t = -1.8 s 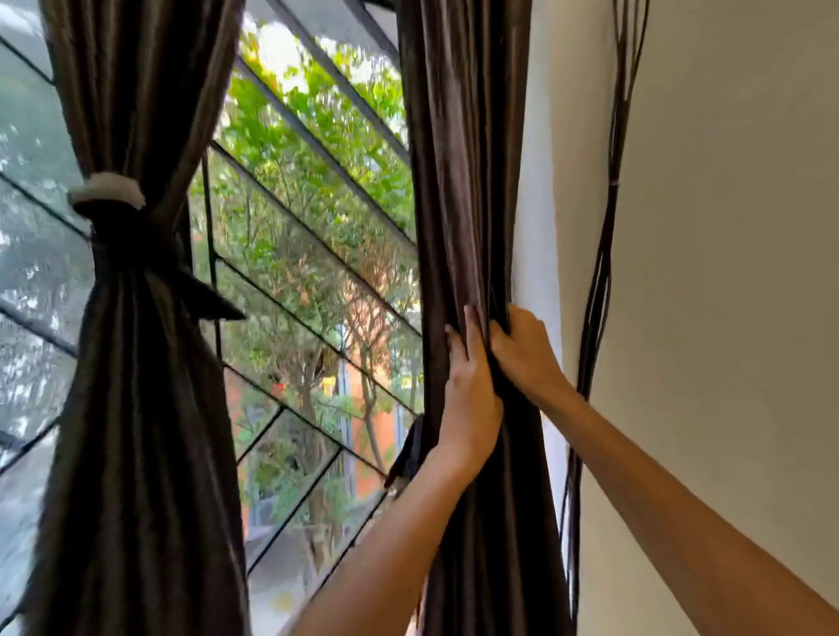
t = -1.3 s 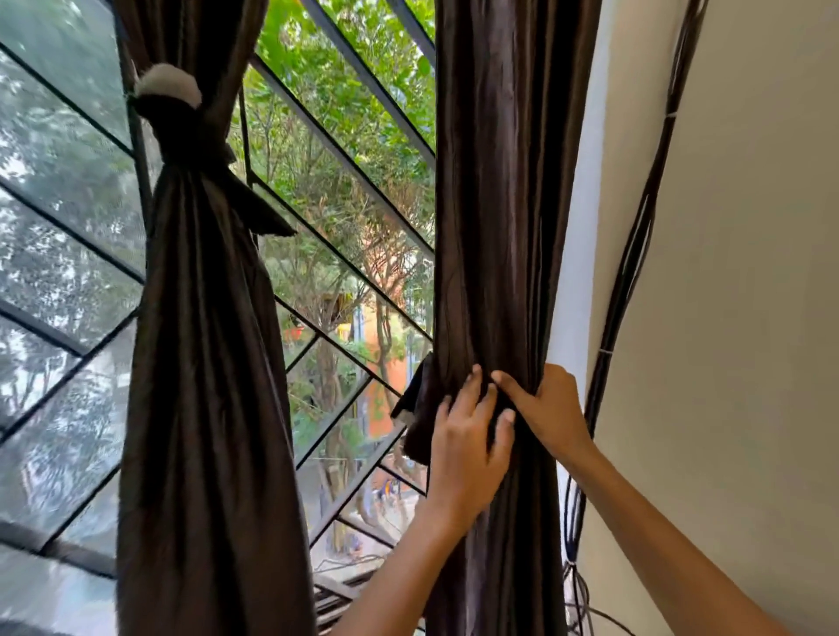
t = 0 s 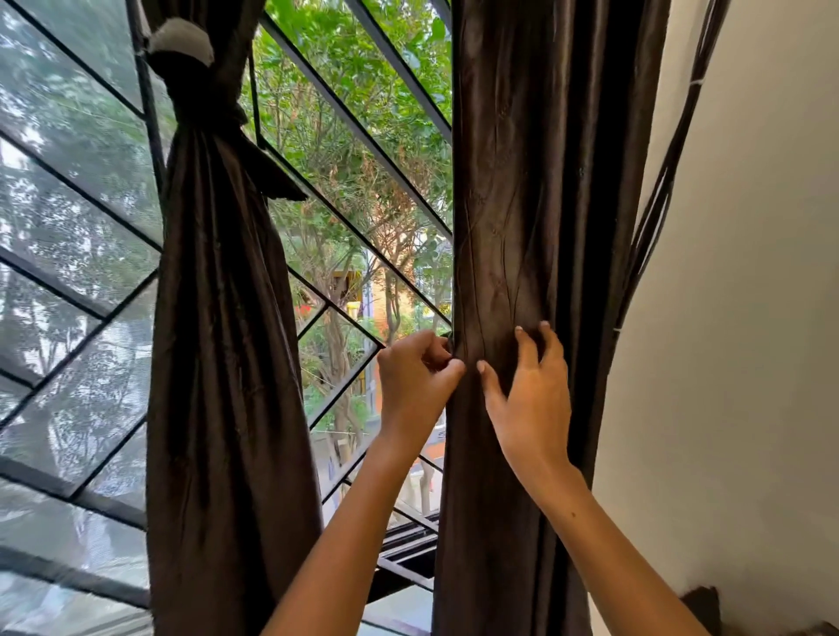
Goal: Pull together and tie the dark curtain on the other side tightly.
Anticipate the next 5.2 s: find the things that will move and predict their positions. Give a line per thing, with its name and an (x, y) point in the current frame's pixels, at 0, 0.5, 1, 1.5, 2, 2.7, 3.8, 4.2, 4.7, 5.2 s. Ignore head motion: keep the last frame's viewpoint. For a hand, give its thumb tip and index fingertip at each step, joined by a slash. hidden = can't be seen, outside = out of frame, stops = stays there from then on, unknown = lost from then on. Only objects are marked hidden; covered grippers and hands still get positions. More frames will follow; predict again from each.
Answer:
dark brown curtain: (531, 315) (517, 306) (505, 315) (506, 320) (498, 314) (499, 312) (544, 324) (550, 323) (563, 329) (564, 329)
dark fabric tieback strap: (447, 344) (404, 390) (355, 442) (400, 342) hidden hidden hidden hidden (436, 353) hidden
left hand: (451, 366)/(444, 370) (437, 365)/(443, 326) (428, 352)/(431, 333) (413, 360)/(404, 323) (389, 360)/(397, 339) (398, 368)/(412, 360) (429, 376)/(440, 361) (427, 389)/(435, 372) (463, 366)/(454, 353) (435, 364)/(440, 360)
right hand: (484, 359)/(523, 325) (473, 369)/(502, 333) (475, 365)/(471, 339) (428, 380)/(427, 356) (432, 383)/(450, 345) (409, 340)/(408, 324) (499, 400)/(500, 382) (505, 391)/(505, 373) (457, 398)/(450, 379) (465, 351)/(542, 320)

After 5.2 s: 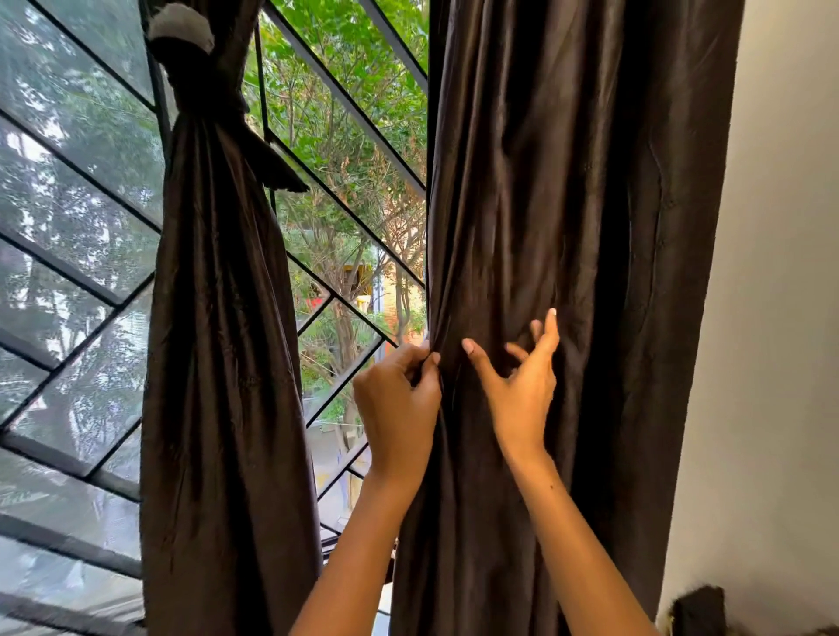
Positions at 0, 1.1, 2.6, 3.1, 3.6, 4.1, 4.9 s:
dark brown curtain: (564, 321) (579, 329) (573, 317) (580, 328) (576, 330) (579, 330) (557, 312)
right hand: (465, 342)/(544, 312) (470, 356)/(510, 335) (441, 377)/(436, 355) (474, 368)/(483, 351) (445, 387)/(442, 359) (479, 363)/(530, 329) (479, 359)/(554, 328)

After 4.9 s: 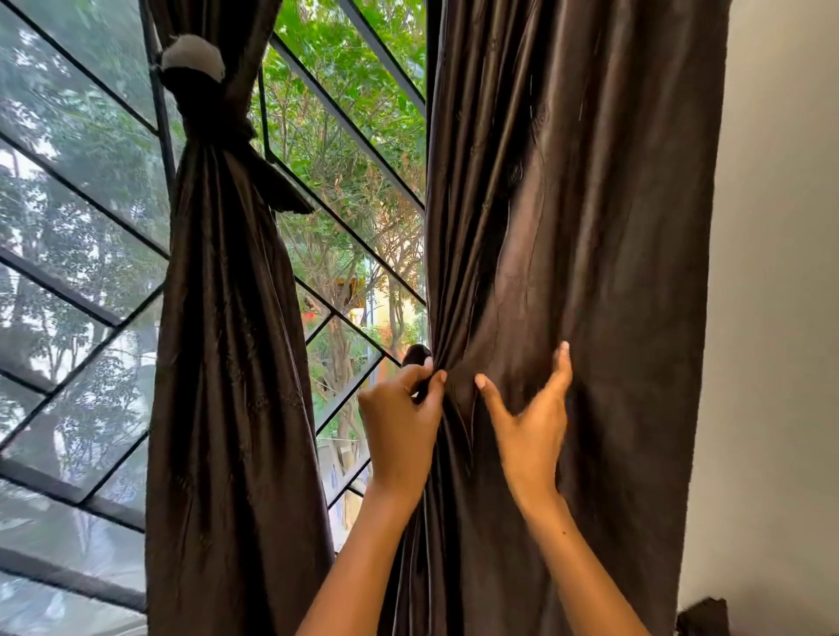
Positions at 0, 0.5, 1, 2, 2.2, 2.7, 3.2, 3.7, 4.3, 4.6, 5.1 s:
dark brown curtain: (557, 328) (507, 323) (467, 325) (474, 337) (466, 339) (463, 333) stops
dark fabric tieback strap: (417, 357) (413, 357) (428, 352) (424, 353) (418, 352) (437, 347) (428, 349) (458, 355) (495, 363) (492, 370) (454, 388)
left hand: (442, 370)/(441, 367) (455, 371)/(443, 366) (451, 371)/(447, 378) (448, 369)/(442, 374) (442, 367)/(437, 369) (454, 367)/(454, 379) (447, 369)/(451, 379) (468, 365)/(448, 374) (456, 370)/(435, 379) (455, 371)/(432, 380) (444, 389)/(439, 345)
right hand: (481, 375)/(554, 343) (442, 417)/(437, 380) (462, 405)/(461, 364) (466, 369)/(506, 336) (481, 365)/(492, 358) (456, 392)/(463, 354) (464, 398)/(482, 350) (442, 413)/(442, 371) (496, 370)/(502, 341) (495, 375)/(496, 368) (462, 370)/(459, 355)

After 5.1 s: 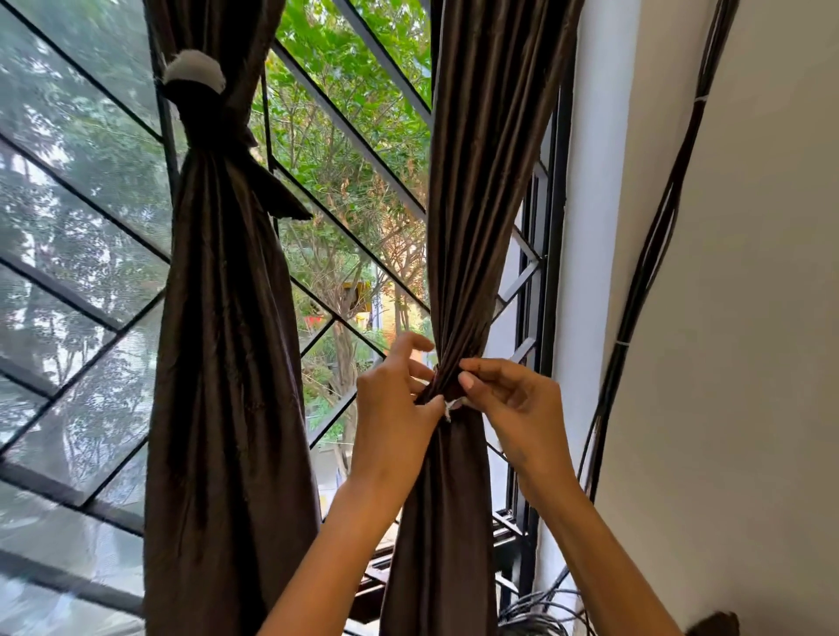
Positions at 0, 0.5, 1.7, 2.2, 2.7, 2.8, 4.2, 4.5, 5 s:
dark brown curtain: (461, 334) (455, 336) (450, 329) (446, 323) (465, 329) (471, 328) (497, 340) stops
dark fabric tieback strap: (454, 396) (440, 388) (468, 366) (459, 366) (469, 376) (472, 382) (495, 387) (509, 390) (485, 383)
left hand: (443, 397)/(438, 353) (438, 368)/(430, 379) (435, 365)/(437, 356) (435, 369)/(432, 361) (431, 377)/(435, 369) (440, 380)/(438, 369) (450, 375)/(439, 380) (493, 374)/(473, 379) (463, 364)/(446, 377)
right hand: (461, 378)/(458, 363) (414, 457)/(425, 403) (477, 350)/(482, 350) (477, 367)/(464, 350) (473, 390)/(471, 380) (466, 403)/(476, 393) (542, 410)/(544, 405) (540, 389)/(546, 386) (521, 393)/(521, 387)

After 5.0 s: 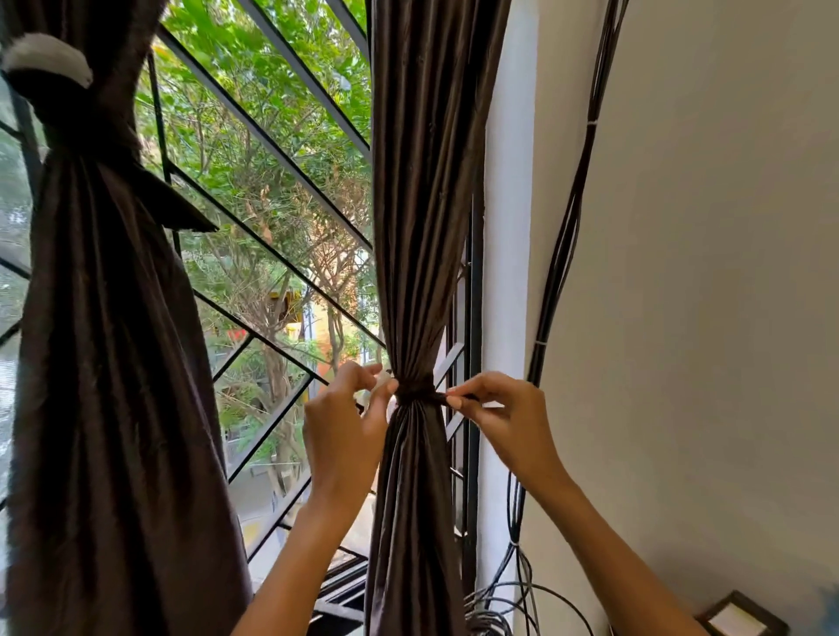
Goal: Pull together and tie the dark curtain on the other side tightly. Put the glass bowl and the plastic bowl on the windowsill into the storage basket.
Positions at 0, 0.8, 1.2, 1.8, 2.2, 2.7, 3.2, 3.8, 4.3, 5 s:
dark brown curtain: (416, 348) (501, 334) (486, 330) outside stops
dark fabric tieback strap: (417, 392) (495, 381) (486, 373) (449, 367) (449, 367) hidden hidden hidden hidden hidden
left hand: (391, 376)/(375, 391) (497, 373)/(486, 381) (489, 370)/(467, 366) outside outside unknown
right hand: (449, 401)/(449, 395) (507, 372)/(517, 368) (500, 367)/(505, 363) (430, 555)/(427, 545) outside unknown

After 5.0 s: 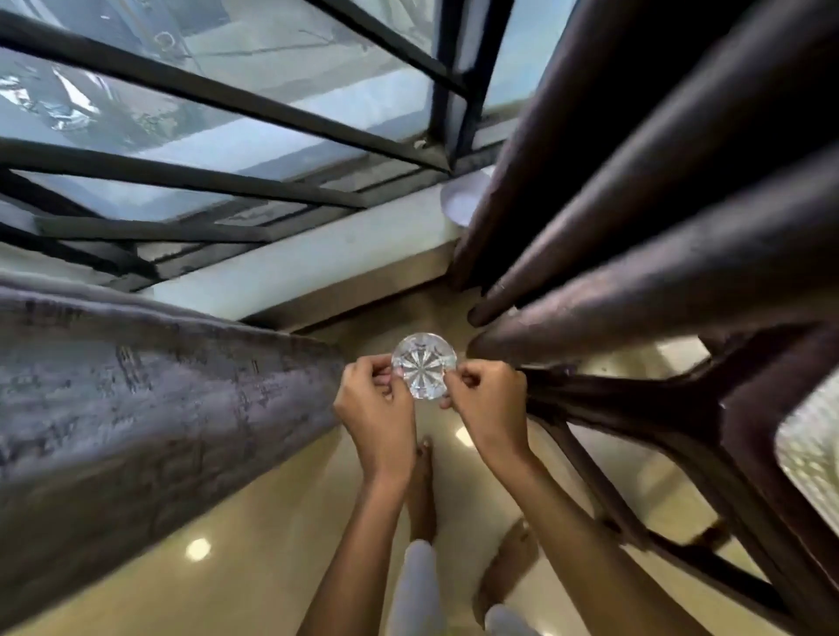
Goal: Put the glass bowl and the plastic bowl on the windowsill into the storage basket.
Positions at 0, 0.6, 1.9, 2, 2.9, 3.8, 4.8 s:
clear glass bowl: (423, 365) outside outside stops
pale lavender plastic bowl: (465, 198) hidden hidden hidden (469, 195) (447, 242) outside
left hand: (390, 369)/(395, 357) outside outside (742, 464)/(790, 467) (419, 217)/(418, 212) (422, 246)/(419, 245) outside
right hand: (447, 372)/(444, 394) outside outside (774, 458)/(731, 452) (493, 190)/(494, 201) (483, 244)/(481, 247) outside

